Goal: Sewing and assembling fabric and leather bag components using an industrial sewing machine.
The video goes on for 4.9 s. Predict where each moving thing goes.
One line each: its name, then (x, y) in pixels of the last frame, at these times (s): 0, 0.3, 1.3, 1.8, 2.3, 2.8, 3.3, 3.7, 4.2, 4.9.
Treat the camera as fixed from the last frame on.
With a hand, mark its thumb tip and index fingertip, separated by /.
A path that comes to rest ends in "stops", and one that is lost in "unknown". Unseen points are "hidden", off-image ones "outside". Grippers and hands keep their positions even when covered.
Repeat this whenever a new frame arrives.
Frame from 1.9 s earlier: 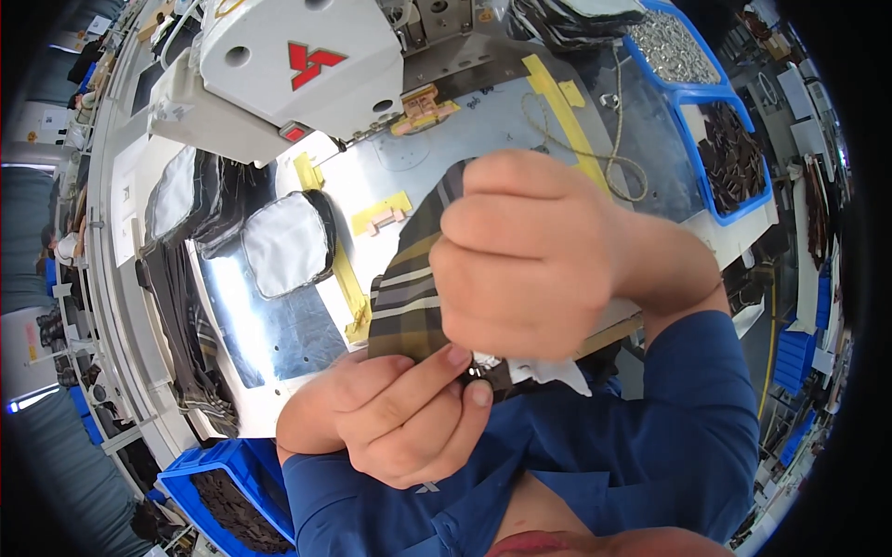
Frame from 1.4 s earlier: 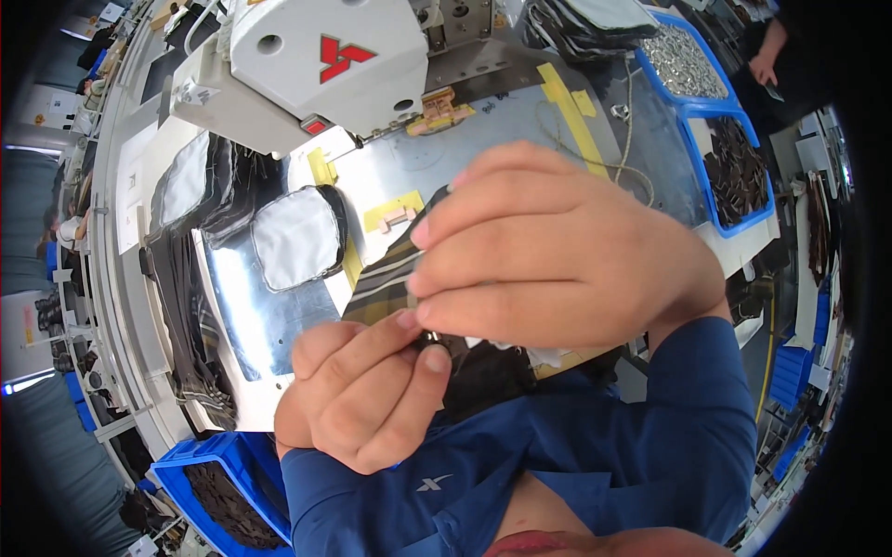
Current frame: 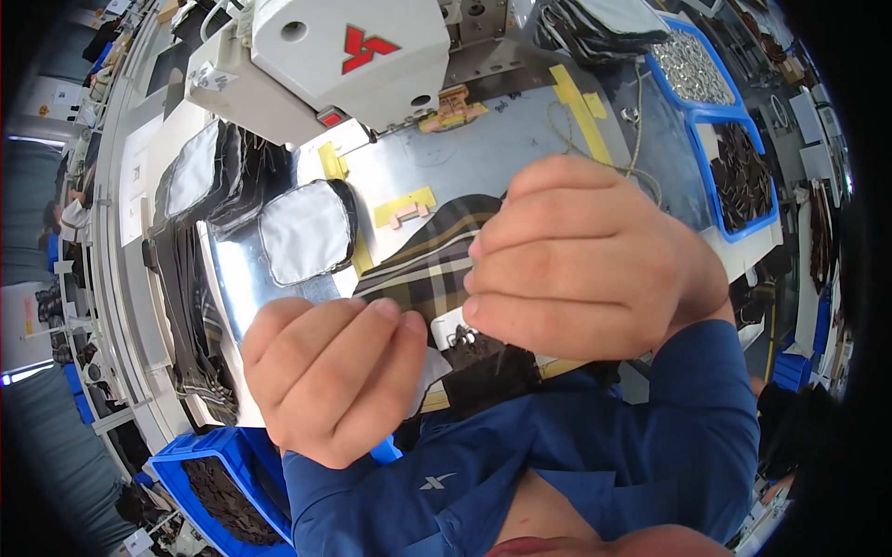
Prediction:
dark zippered bag panel with plaid backing: (439, 290) (445, 293) (473, 324) (434, 296) (434, 289) (475, 313) (481, 269) (497, 261) (497, 247) (500, 243)
left hand: (404, 339)/(410, 320) (420, 326)/(420, 322) (479, 369)/(445, 291) (438, 357)/(460, 368) (432, 351)/(459, 355) (432, 275)/(425, 248) (450, 158)/(446, 154) (467, 217)/(426, 167) (494, 207)/(454, 137) (489, 204)/(452, 135)
right hand: (501, 311)/(484, 297) (501, 319)/(484, 310) (501, 296)/(478, 270) (509, 347)/(504, 346) (512, 339)/(504, 334) (468, 277)/(456, 241) (453, 151)/(450, 153) (471, 139)/(494, 136) (469, 136)/(493, 129) (480, 184)/(471, 139)

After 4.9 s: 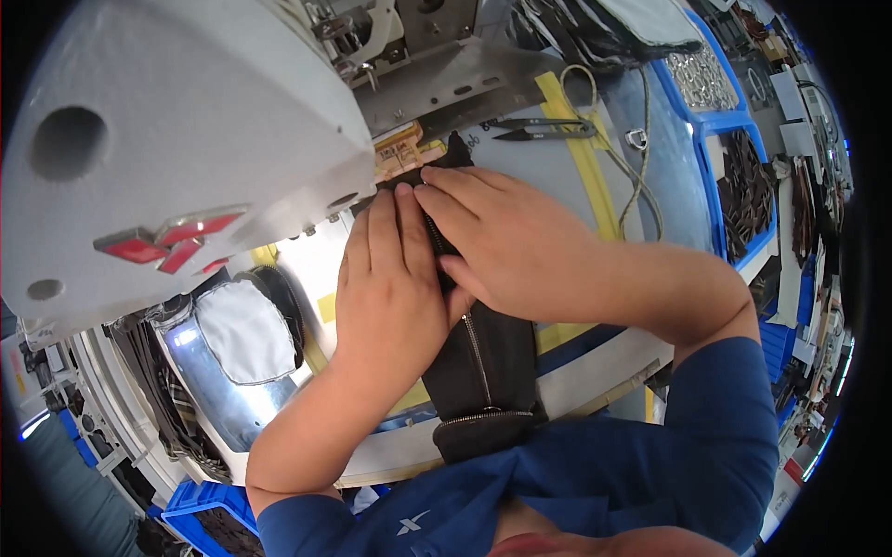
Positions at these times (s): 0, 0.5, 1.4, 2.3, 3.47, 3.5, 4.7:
dark zippered bag panel with plaid backing: (477, 334) (476, 334) (480, 337) (479, 338) (473, 321) (473, 321) (481, 309)
right hand: (447, 258)/(432, 196) (453, 261)/(434, 198) (465, 260)/(435, 200) (463, 259)/(440, 200) (456, 237)/(452, 178) (456, 238)/(452, 179) (446, 158)/(479, 129)

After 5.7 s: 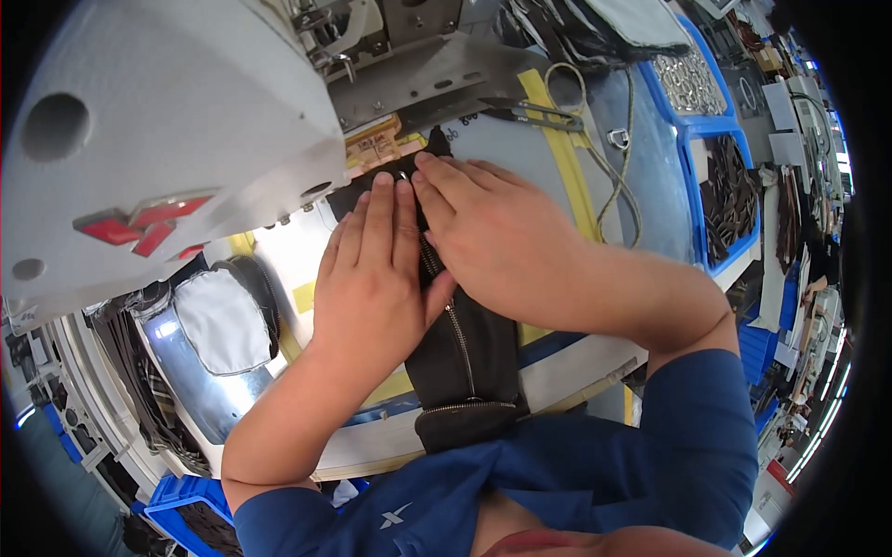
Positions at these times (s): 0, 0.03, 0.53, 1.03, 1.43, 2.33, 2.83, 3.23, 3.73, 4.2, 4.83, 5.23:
dark zippered bag panel with plaid backing: (460, 320) (461, 320) (456, 319) (450, 311) (447, 302) (405, 221) stops
square gray-lined pouch piece: (224, 319) (224, 319) (224, 319) (224, 319) (224, 319) (253, 321) (448, 357) (439, 347) (428, 362) (418, 362) (419, 355) (430, 347)
left hand: (441, 267)/(405, 187) (441, 267)/(405, 187) (442, 267)/(402, 187) (442, 284)/(381, 200) (438, 287)/(353, 201) (287, 350)/(282, 369) (392, 330)/(344, 247) (389, 295)/(380, 271) (387, 289)/(392, 281) (389, 291)/(407, 279) (388, 281)/(400, 281) (384, 283)/(396, 287)
right hand: (453, 234)/(432, 179) (454, 234)/(433, 179) (450, 233)/(435, 171) (436, 233)/(429, 157) (437, 235)/(443, 159) (394, 338)/(385, 261) (480, 306)/(433, 260) (454, 277)/(448, 259) (440, 292)/(422, 279) (444, 303)/(449, 302) (446, 278)/(438, 277) (538, 115)/(554, 119)

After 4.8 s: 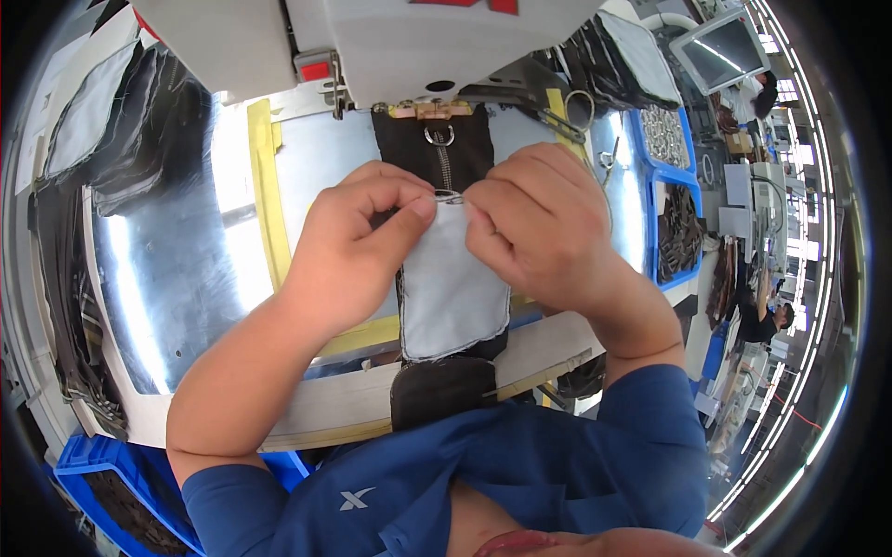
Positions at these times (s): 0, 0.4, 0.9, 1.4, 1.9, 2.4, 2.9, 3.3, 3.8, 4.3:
square gray-lined pouch piece: (452, 278) (455, 277) (462, 306) (462, 307) (457, 308) stops
left hand: (427, 208)/(429, 215) (418, 212)/(422, 221) (435, 237)/(436, 223) (433, 260)/(442, 246) (430, 258)/(442, 242) (427, 256)/(438, 243) (439, 262)/(434, 246) (445, 268)/(444, 243) (445, 264)/(440, 244) (432, 264)/(436, 243)
right hand: (481, 215)/(486, 206) (575, 114)/(586, 120) (496, 247)/(481, 216) (494, 265)/(491, 251) (497, 271)/(491, 246) (525, 210)/(527, 202) (488, 262)/(484, 240) (479, 254)/(477, 239) (487, 258)/(479, 240) (514, 220)/(528, 208)

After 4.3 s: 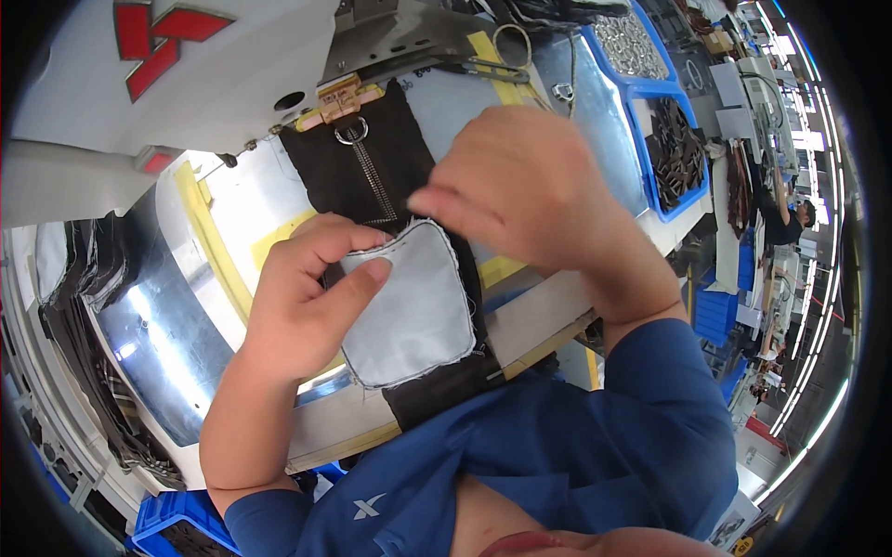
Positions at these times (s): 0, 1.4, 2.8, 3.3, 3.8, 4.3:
square gray-lined pouch piece: (408, 306) (390, 299) stops
left hand: (380, 270)/(381, 245) (354, 245)/(353, 239) stops
right hand: (450, 200)/(456, 185) outside outside outside outside outside

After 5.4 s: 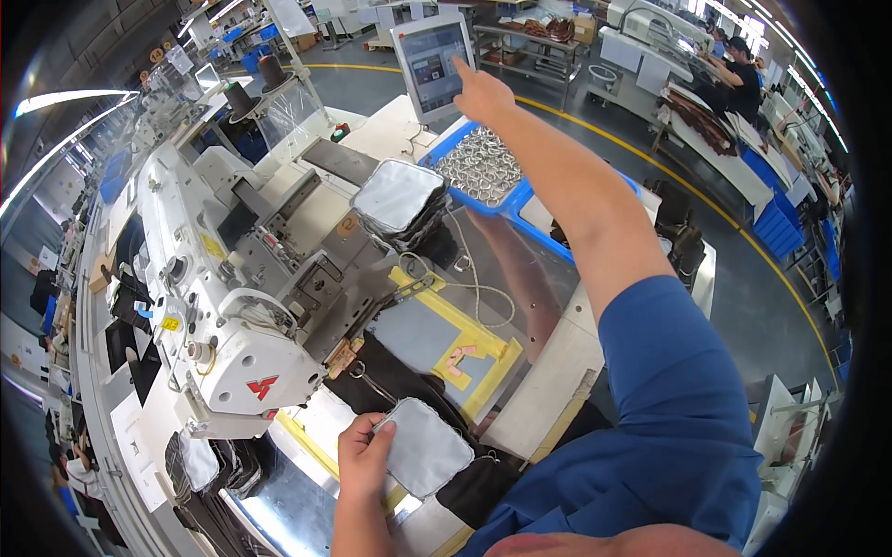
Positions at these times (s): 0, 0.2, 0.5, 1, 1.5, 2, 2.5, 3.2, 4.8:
right hand: (463, 97)/(460, 59) (467, 101)/(469, 63) (470, 109)/(472, 83) (470, 113)/(471, 90) (474, 117)/(476, 94) (479, 106)/(479, 79) (464, 93)/(465, 50) (480, 76)/(475, 38) (488, 69)/(485, 39)

